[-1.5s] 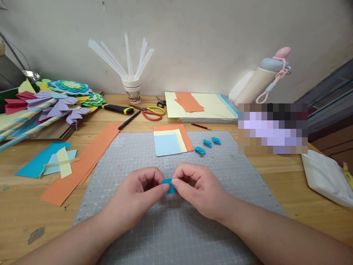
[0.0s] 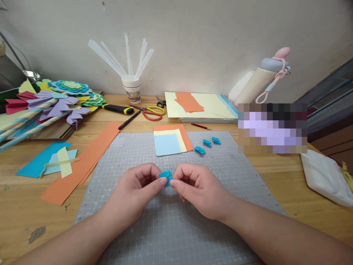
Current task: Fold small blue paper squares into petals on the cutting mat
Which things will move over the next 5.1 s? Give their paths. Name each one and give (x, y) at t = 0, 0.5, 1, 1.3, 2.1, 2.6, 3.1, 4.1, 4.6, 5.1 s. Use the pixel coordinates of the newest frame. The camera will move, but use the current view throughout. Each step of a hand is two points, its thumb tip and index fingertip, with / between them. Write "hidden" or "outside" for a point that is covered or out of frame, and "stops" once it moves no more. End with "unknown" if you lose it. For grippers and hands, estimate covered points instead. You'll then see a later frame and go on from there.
folded blue paper petal: (165, 177) (167, 191) (198, 151) (189, 154) (158, 176) (156, 169) (163, 173) (164, 175) stops
folded blue paper petal: (200, 150) (200, 150) hidden hidden (165, 180) (170, 175) (171, 176) (169, 177) (170, 177) (170, 180)
left hand: (173, 176)/(163, 185) (176, 188)/(171, 193) (164, 169)/(168, 173) (167, 171)/(167, 172) (173, 175)/(169, 172) (166, 167)/(164, 167) (172, 172)/(166, 173) (172, 171)/(165, 174) (171, 171)/(166, 174) (176, 178)/(171, 179)
right hand: (175, 181)/(183, 189) (183, 186)/(171, 193) (206, 151)/(208, 153) (198, 157)/(198, 159) (178, 182)/(175, 187) (178, 174)/(184, 179) (179, 175)/(185, 180) (177, 172)/(181, 178) (177, 173)/(181, 179) (177, 175)/(180, 181)

